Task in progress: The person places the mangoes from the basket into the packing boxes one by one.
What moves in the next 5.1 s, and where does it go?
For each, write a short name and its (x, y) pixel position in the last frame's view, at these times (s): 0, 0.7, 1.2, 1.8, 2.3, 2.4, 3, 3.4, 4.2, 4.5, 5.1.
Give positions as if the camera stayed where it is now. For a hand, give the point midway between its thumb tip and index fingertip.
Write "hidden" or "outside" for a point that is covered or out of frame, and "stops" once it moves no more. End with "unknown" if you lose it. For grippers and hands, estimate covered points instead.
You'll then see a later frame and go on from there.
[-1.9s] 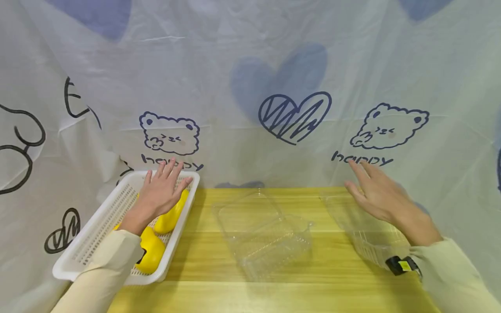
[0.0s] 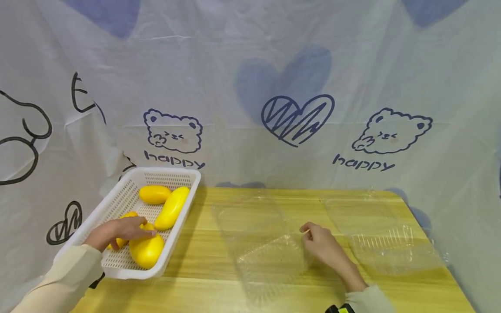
large yellow mango: (146, 248) (143, 247) (145, 244) (145, 237) (146, 236) (144, 234) (143, 214) (147, 201) (143, 184) (150, 184) (163, 183)
clear plastic clamshell box: (259, 243) (256, 244) (259, 242) (265, 236) (265, 233) stops
left hand: (156, 225) (159, 226) (164, 226) (164, 223) (166, 217) (164, 217) (159, 203) (157, 188) (150, 176) (155, 179) (168, 179)
right hand: (297, 228) (294, 242) (295, 243) (298, 242) stops

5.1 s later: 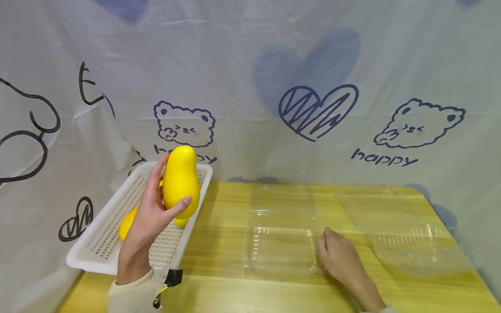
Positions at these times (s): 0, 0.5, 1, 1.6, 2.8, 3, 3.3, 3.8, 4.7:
large yellow mango: (181, 182) (198, 186) (212, 189) (226, 193) (256, 204) (263, 211) (270, 216) (280, 224) (286, 240)
left hand: (182, 176) (200, 180) (214, 184) (228, 190) (251, 203) (257, 209) (264, 214) (272, 221) (279, 235)

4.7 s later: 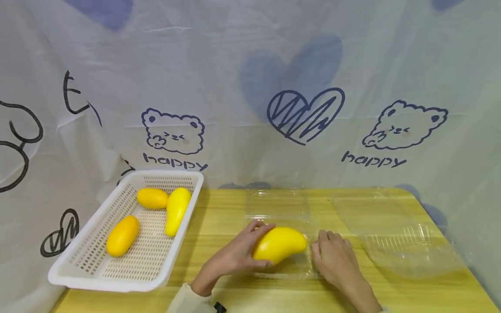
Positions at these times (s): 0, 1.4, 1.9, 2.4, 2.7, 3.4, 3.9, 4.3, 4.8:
large yellow mango: (279, 245) (279, 259) stops
left hand: (272, 240) (273, 250) (274, 250) (272, 239) (267, 229) (248, 214) (228, 207) (208, 203) (186, 198)

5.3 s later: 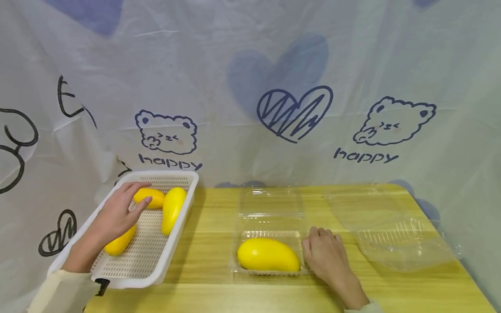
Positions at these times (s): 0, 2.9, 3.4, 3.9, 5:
small orange mango: (121, 238) hidden (126, 232) hidden (138, 203)

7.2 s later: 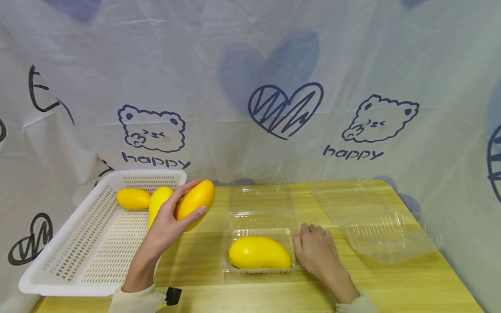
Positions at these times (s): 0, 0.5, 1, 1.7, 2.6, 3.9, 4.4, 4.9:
small orange mango: (195, 204) (204, 204) (211, 206) (227, 212) (240, 207) (260, 216) (269, 226) (271, 227)
left hand: (203, 193) (212, 195) (216, 198) (232, 205) (239, 194) (258, 211) (266, 218) (266, 219)

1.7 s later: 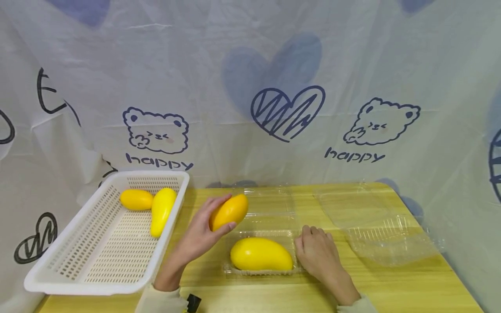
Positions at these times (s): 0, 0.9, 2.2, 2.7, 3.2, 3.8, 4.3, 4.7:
small orange mango: (229, 213) (241, 208) (262, 217) (270, 227) (272, 229) stops
left hand: (233, 206) (241, 196) (260, 212) (267, 220) (267, 221) (266, 223) (260, 221) (244, 208)

